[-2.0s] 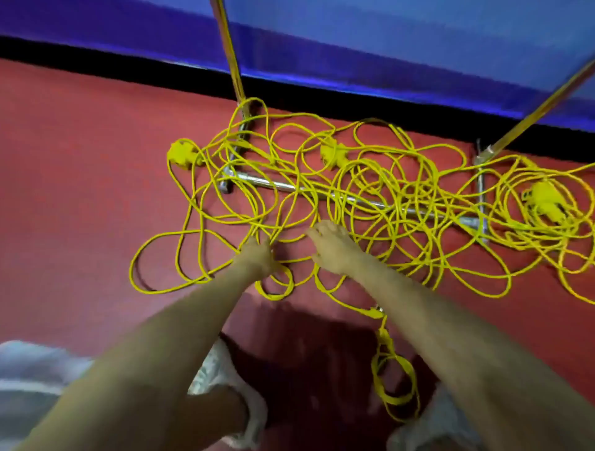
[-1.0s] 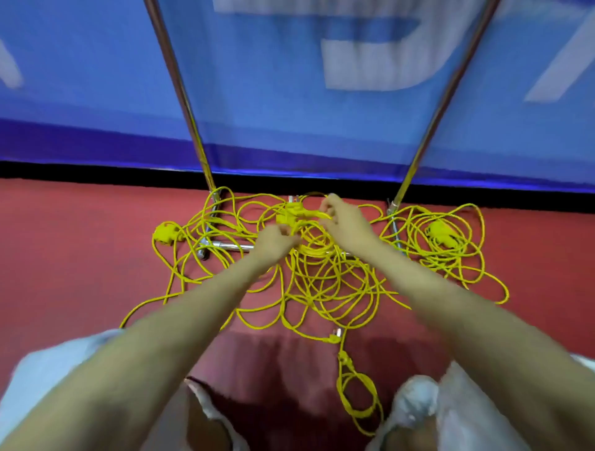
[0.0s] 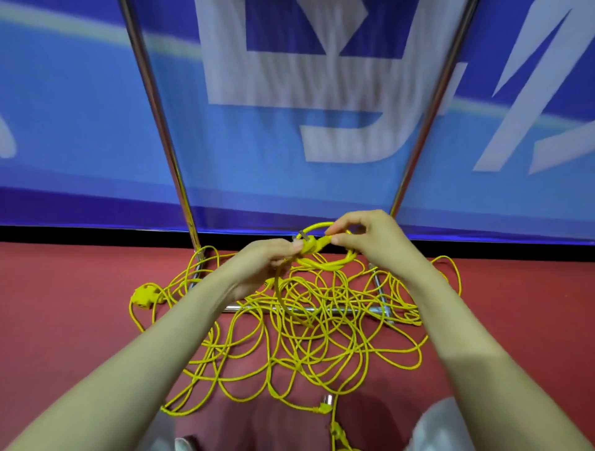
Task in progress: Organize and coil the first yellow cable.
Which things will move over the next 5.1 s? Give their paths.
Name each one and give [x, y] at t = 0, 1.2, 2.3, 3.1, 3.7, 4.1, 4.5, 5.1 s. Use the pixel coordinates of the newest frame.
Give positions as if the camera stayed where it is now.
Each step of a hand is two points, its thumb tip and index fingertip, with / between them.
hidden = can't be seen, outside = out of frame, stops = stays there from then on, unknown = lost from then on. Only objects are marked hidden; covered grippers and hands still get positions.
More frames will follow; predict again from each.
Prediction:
yellow extension cable: [321, 251] [292, 244] [313, 265] [294, 250] [300, 242] [298, 245] [287, 220] [335, 221]
left hand: [307, 244]/[300, 258] [262, 240]/[260, 243] [296, 244]/[299, 240] [265, 223]/[269, 228] [263, 227]/[261, 235] [299, 265]/[280, 276] [271, 230]/[268, 236] [307, 302]/[311, 297]
right hand: [329, 239]/[329, 232] [345, 236]/[331, 217] [322, 252]/[331, 246] [320, 258]/[323, 250] [364, 227]/[373, 224] [364, 220]/[369, 216] [314, 270]/[317, 268] [319, 208]/[308, 212]

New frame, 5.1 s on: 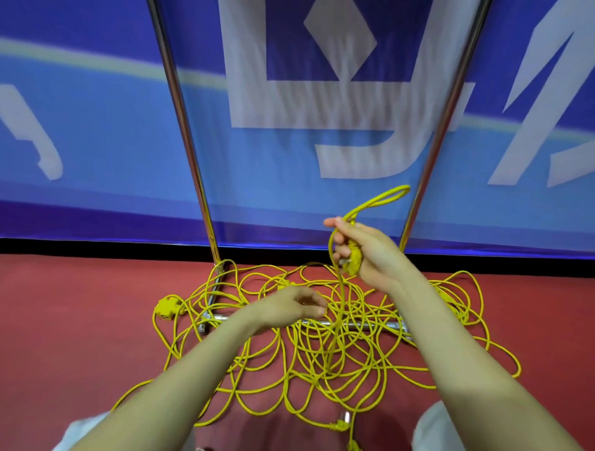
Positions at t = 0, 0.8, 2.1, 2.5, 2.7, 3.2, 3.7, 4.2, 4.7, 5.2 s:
yellow extension cable: [349, 232] [314, 217] [340, 232] [327, 281] [331, 289] [327, 284] [283, 285] [273, 278] [303, 286] [305, 298]
left hand: [323, 311]/[327, 306] [280, 238]/[276, 238] [278, 237]/[287, 265] [311, 255]/[316, 257] [317, 258]/[322, 261] [299, 254]/[314, 270] [285, 247]/[297, 264] [261, 238]/[262, 252] [267, 267]/[284, 270] [294, 253]/[307, 269]
right hand: [334, 220]/[323, 224] [347, 227]/[343, 242] [374, 223]/[368, 220] [338, 269]/[333, 253] [330, 274]/[326, 268] [328, 253]/[328, 254] [310, 279]/[313, 276] [300, 290]/[299, 264] [326, 249]/[319, 250] [321, 262]/[310, 256]

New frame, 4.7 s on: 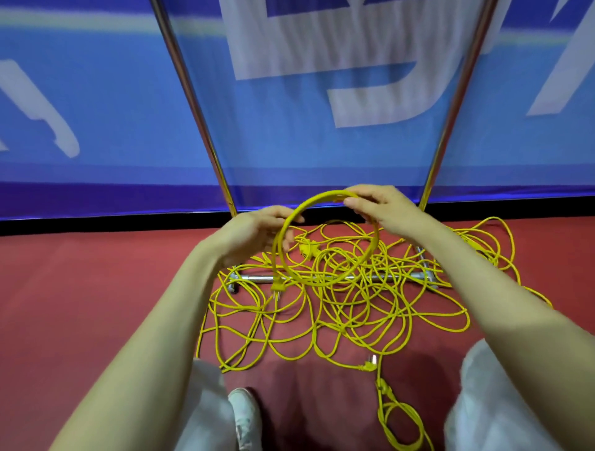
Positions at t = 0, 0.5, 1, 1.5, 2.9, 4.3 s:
yellow extension cable: [324, 237] [327, 249] [322, 255] [315, 226] [287, 215] [284, 217]
left hand: [286, 221]/[303, 222] [312, 204]/[327, 220] [316, 214]/[317, 228] [284, 193]/[297, 207] [299, 217]/[302, 216] [273, 204]/[280, 200]
right hand: [346, 198]/[338, 199] [340, 212]/[329, 207] [334, 217]/[325, 201] [354, 193]/[351, 195] [366, 168]/[354, 177] [378, 194]/[377, 189]

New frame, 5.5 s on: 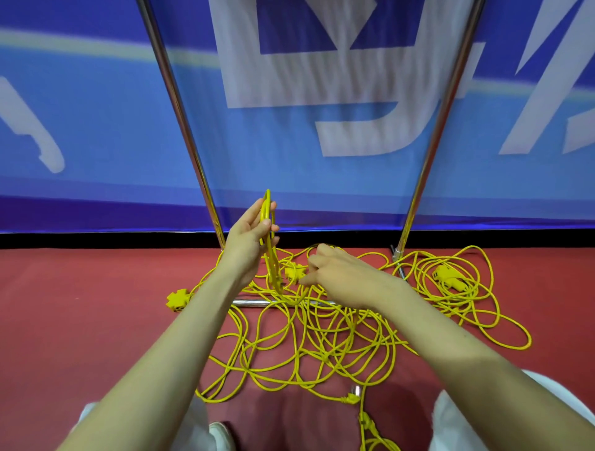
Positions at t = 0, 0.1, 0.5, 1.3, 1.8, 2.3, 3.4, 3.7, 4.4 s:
yellow extension cable: [271, 249] [273, 250] [302, 260] [282, 252] [302, 262] [310, 266] [305, 272] [313, 275] [305, 270]
left hand: [269, 223]/[269, 201] [274, 226]/[272, 202] [299, 245]/[303, 223] [281, 221]/[288, 218] [279, 220]/[293, 217] [286, 234]/[291, 244] [291, 246]/[299, 251] [292, 244]/[304, 252] [292, 236]/[295, 254]
right hand: [319, 279]/[290, 274] [316, 277]/[283, 269] [299, 256]/[310, 233] [334, 220]/[342, 230] [326, 233]/[329, 219] [331, 230]/[334, 238] [335, 224]/[331, 235] [331, 226]/[334, 233] [335, 216]/[337, 227]

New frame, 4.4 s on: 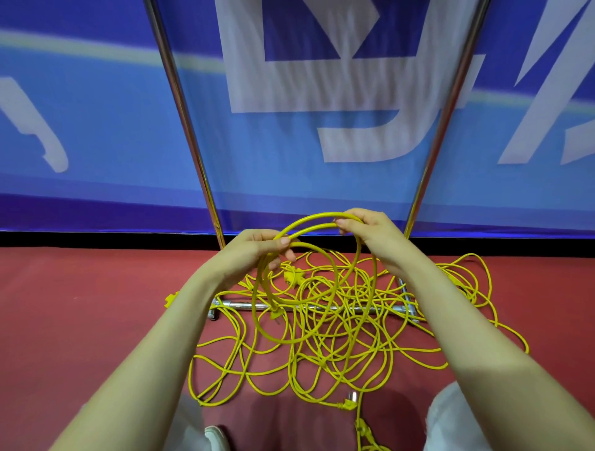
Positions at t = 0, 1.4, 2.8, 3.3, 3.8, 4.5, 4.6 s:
yellow extension cable: [305, 274] [311, 287] [296, 282] [301, 276] [307, 271] [311, 285] [325, 291]
left hand: [292, 240]/[295, 258] [297, 248]/[297, 254] [285, 233]/[300, 245] unknown
right hand: [335, 221]/[337, 232] [333, 249]/[331, 245] [326, 244]/[327, 260] unknown

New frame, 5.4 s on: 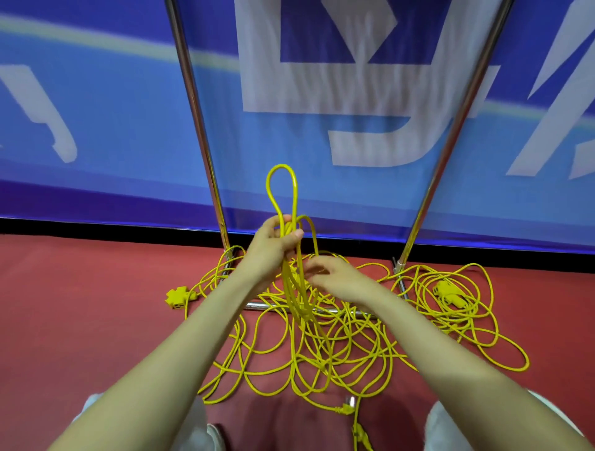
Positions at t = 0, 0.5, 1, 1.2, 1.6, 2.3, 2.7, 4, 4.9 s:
yellow extension cable: [292, 265] [281, 254] [279, 246] [281, 244] [268, 246] [276, 255] [295, 267] [291, 280] [301, 278]
left hand: [301, 233]/[296, 218] [276, 223]/[273, 203] [272, 212]/[267, 202] [267, 206]/[259, 199] [261, 205]/[252, 199] [270, 217]/[262, 212] [284, 223]/[278, 219] [284, 247]/[290, 239] [312, 258]/[319, 249]
right hand: [310, 281]/[299, 276] [361, 228]/[360, 223] [368, 245]/[368, 243] [365, 236]/[363, 231] [362, 260]/[352, 245] [314, 279]/[286, 275] [296, 270]/[325, 257] [347, 216]/[349, 222] [357, 203]/[348, 204]

